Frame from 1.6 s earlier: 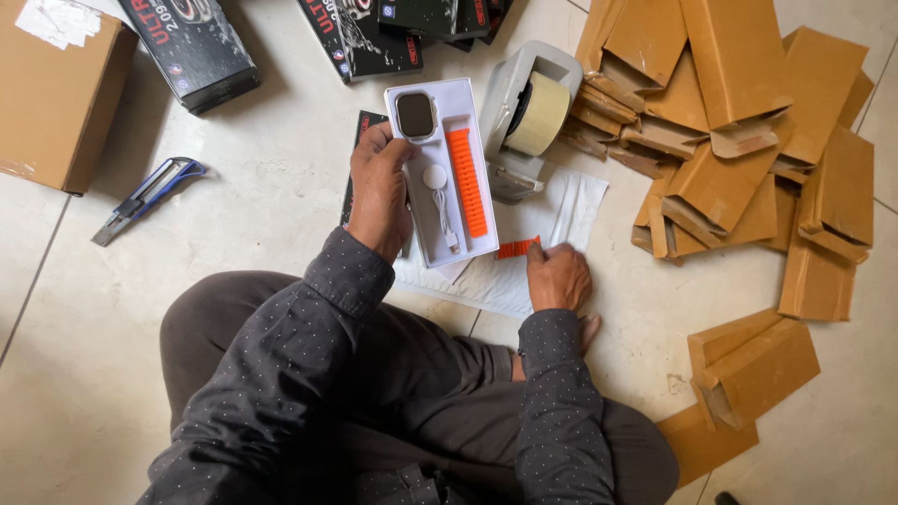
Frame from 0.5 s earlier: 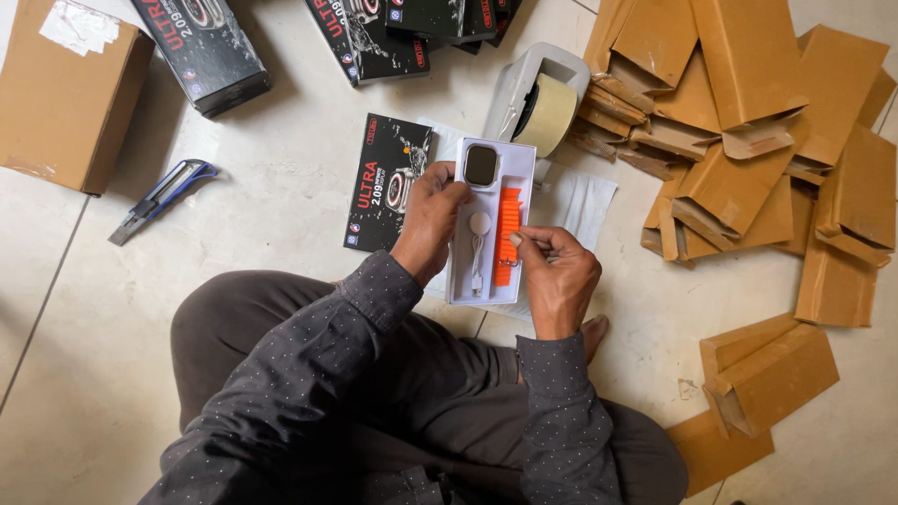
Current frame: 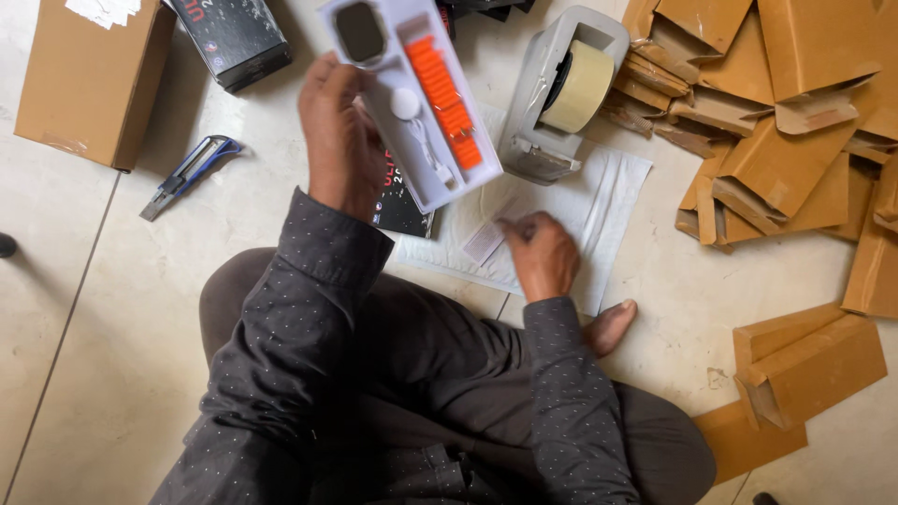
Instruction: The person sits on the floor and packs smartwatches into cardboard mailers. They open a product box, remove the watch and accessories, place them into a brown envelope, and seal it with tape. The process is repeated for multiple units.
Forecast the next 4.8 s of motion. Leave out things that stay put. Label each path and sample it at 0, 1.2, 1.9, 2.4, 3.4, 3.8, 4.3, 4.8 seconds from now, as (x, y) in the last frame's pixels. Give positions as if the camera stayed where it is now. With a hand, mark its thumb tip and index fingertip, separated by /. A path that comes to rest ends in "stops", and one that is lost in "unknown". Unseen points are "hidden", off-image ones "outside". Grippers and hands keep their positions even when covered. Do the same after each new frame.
white smartwatch box tray: (413, 101) (421, 112) (464, 146) (511, 211) (549, 191) (533, 199) (531, 210) (535, 220)
orange watch strap with buckle: (455, 129) (460, 147) (491, 186) hidden hidden hidden hidden hidden
white paper leaflet: (485, 240) (515, 227) (560, 256) (514, 234) (553, 222) (538, 229) (516, 237) hidden
black Ultra smartwatch box lid: (400, 196) (400, 196) (400, 196) (400, 196) (427, 138) (551, 189) (590, 195) (648, 204)
left hand: (359, 70)/(361, 62) (375, 90)/(380, 70) (426, 117)/(432, 106) (489, 172)/(499, 166) (442, 165)/(383, 87) (506, 170)/(498, 129) (531, 187)/(490, 120) (563, 220)/(505, 131)
right hand: (499, 224)/(522, 230) (514, 236)/(540, 220) (584, 232)/(595, 212) (530, 205)/(551, 202) (582, 173)/(569, 163) (559, 180)/(549, 169) (533, 189)/(535, 184) (581, 208)/(543, 154)

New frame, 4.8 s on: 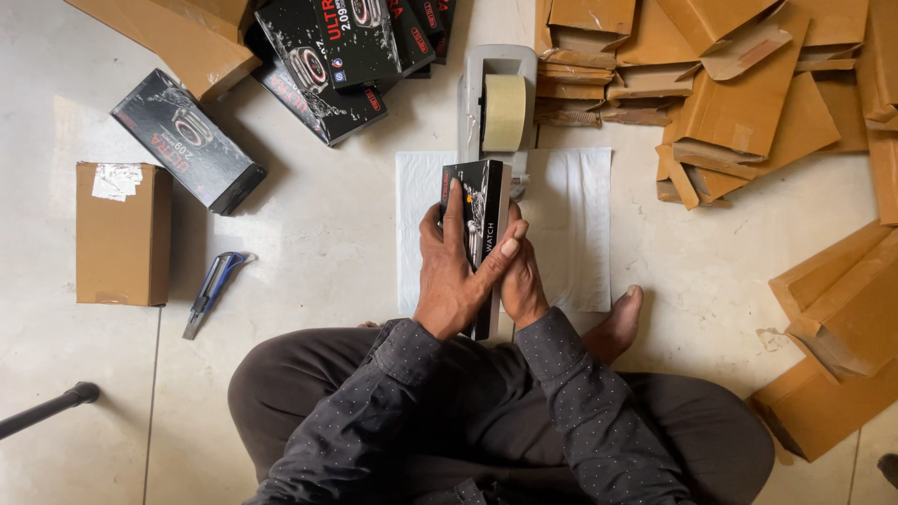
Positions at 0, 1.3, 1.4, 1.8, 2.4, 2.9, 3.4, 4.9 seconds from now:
black Ultra smartwatch box lid: (474, 238) (501, 244) (492, 238) (514, 243) (539, 368) (567, 495) (567, 495) (503, 228)
brown cardboard mailer: (853, 311) (853, 311) (853, 311) (853, 311) (853, 311) outside (527, 350) (432, 254)
left hand: (515, 247)/(448, 182) (462, 225)/(411, 184) (459, 243)/(408, 193) (467, 258)/(435, 188) (468, 271)/(444, 212) (459, 298)/(446, 262) (539, 359)/(528, 259) (388, 179)/(386, 194)
right hand: (524, 232)/(494, 189) (532, 222)/(540, 221) (514, 229)/(553, 220) (493, 253)/(524, 200) (592, 225)/(623, 192) (808, 313)/(884, 315) (607, 295)/(532, 298) (500, 223)/(511, 203)

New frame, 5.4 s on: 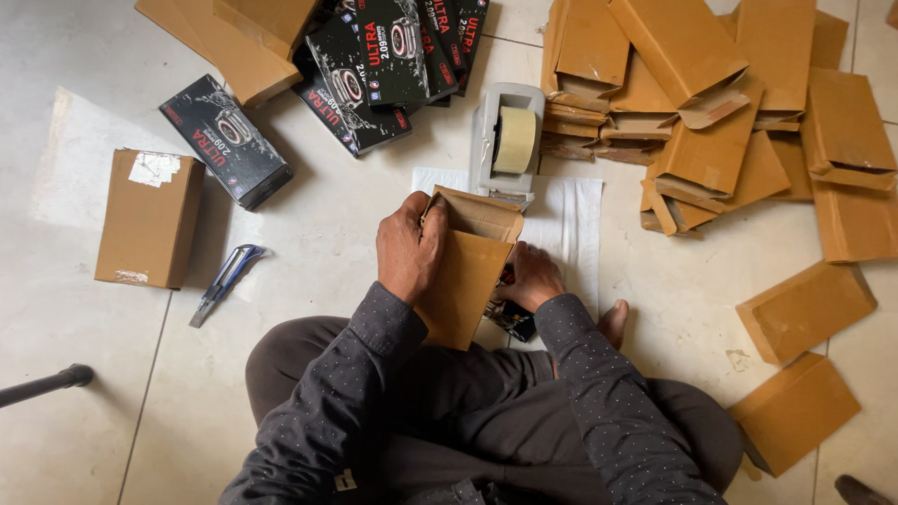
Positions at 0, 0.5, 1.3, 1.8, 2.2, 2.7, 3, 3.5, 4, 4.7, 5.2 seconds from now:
black Ultra smartwatch box lid: (511, 309) (654, 200) (574, 187) (526, 213) (498, 233) (511, 236) hidden hidden hidden hidden hidden
brown cardboard mailer: (463, 274) (479, 281) (477, 292) (478, 297) (475, 288) (486, 295) (485, 299) (491, 307) stops
left hand: (437, 203)/(429, 225) (470, 210)/(460, 227) (470, 206)/(470, 227) (466, 201)/(466, 225) (464, 199)/(455, 208) (481, 218)/(479, 219) (480, 212)/(481, 218) (468, 219)/(468, 235) (468, 216)/(480, 222) (493, 238)/(479, 247) (505, 245)/(490, 237)
right hand: (491, 295)/(514, 259) (638, 242)/(654, 206) (572, 227)/(628, 167) (577, 212)/(596, 176) (515, 254)/(552, 222) (540, 234)/(566, 223) (538, 247)/(562, 240) (546, 236)/(553, 227) (537, 242)/(525, 234) (520, 243)/(528, 259) (543, 227)/(526, 224)

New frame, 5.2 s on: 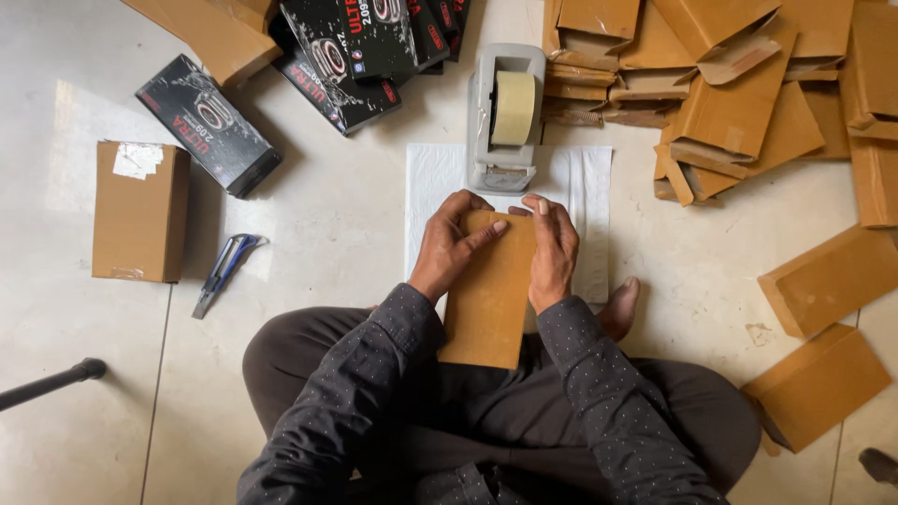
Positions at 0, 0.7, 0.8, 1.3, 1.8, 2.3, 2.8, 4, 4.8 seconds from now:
brown cardboard mailer: (490, 290) (485, 279) (483, 279) (481, 285) (479, 283) (480, 280) (480, 279) (486, 250) (490, 247)
strip of clear tape: hidden hidden hidden (495, 197) (492, 207) (490, 213) (490, 206) (513, 287) (498, 262)
left hand: (503, 229)/(487, 220) (495, 218)/(489, 199) (495, 217)/(489, 196) (494, 226)/(488, 197) (489, 225)/(484, 196) (489, 221)/(482, 203) (485, 221)/(472, 206) (481, 264)/(467, 252) (486, 270)/(464, 246)
right hand: (543, 208)/(526, 204) (509, 159)/(516, 184) (497, 156)/(505, 171) (507, 194)/(509, 206) (501, 203)/(501, 213) (499, 208)/(501, 219) (498, 199)/(502, 209) (523, 290)/(525, 300) (497, 267)/(508, 282)

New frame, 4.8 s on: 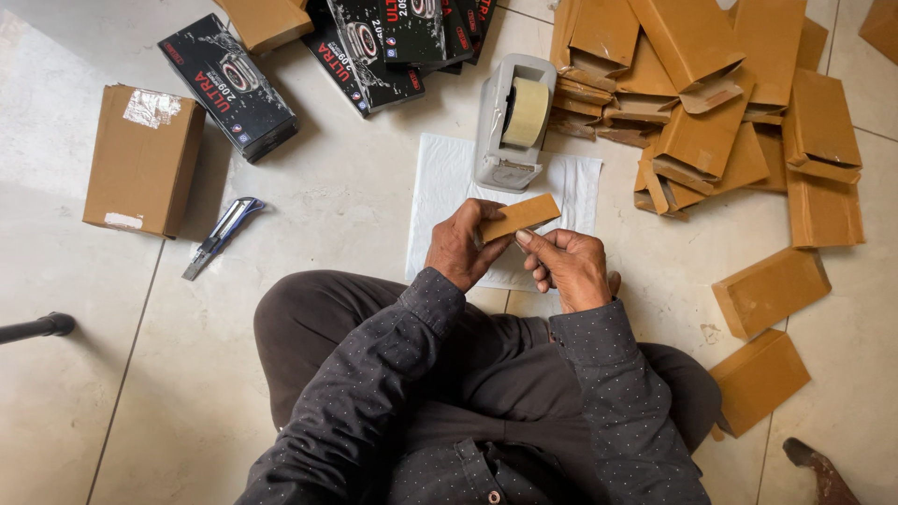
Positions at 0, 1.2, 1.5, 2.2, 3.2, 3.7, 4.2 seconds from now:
left hand: (509, 241)/(493, 216) (518, 247)/(498, 217) (516, 251)/(498, 216) (517, 251)/(498, 210) (518, 251)/(501, 205) (502, 252)/(502, 185) (545, 228)/(504, 209)
right hand: (523, 236)/(528, 252) (524, 240)/(535, 255) (515, 245)/(530, 255) (521, 241)/(535, 263) (533, 222)/(532, 258) (507, 252)/(516, 246) (517, 251)/(514, 243)

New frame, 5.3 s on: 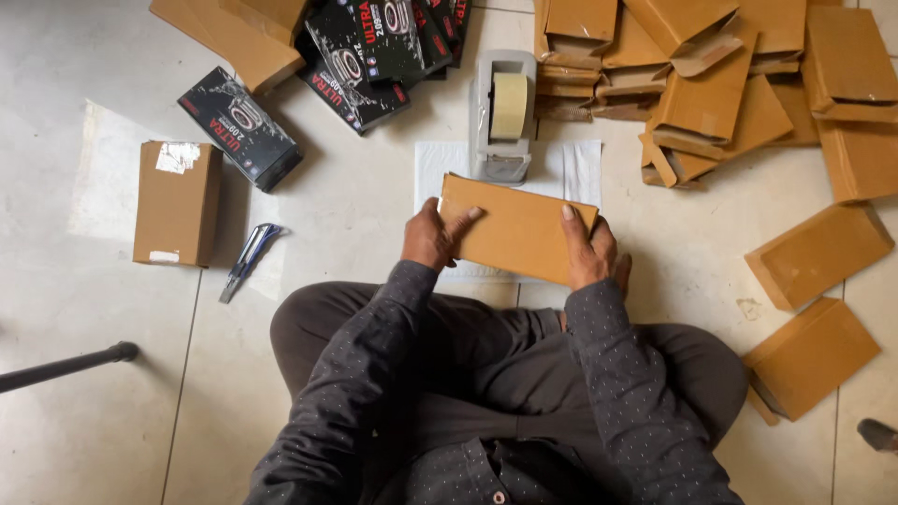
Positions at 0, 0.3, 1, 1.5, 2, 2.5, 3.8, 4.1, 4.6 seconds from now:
brown cardboard mailer: (516, 230) (514, 230) (500, 229) (510, 245) (494, 246) (502, 239) stops
left hand: (476, 214)/(441, 210) (496, 225)/(452, 209) (431, 184)/(447, 201) (426, 188)/(467, 196) (415, 198)/(439, 225) (467, 243)/(440, 232) (446, 206)/(429, 198) (471, 219)/(443, 202) (469, 213)/(444, 208)
right hand: (565, 208)/(575, 216) (546, 214)/(560, 220) (547, 201)/(556, 206) (588, 206)/(575, 204) (551, 217)/(546, 228) (519, 231)/(570, 218) (516, 221)/(569, 204) (512, 218)/(556, 198) (500, 219)/(546, 204)

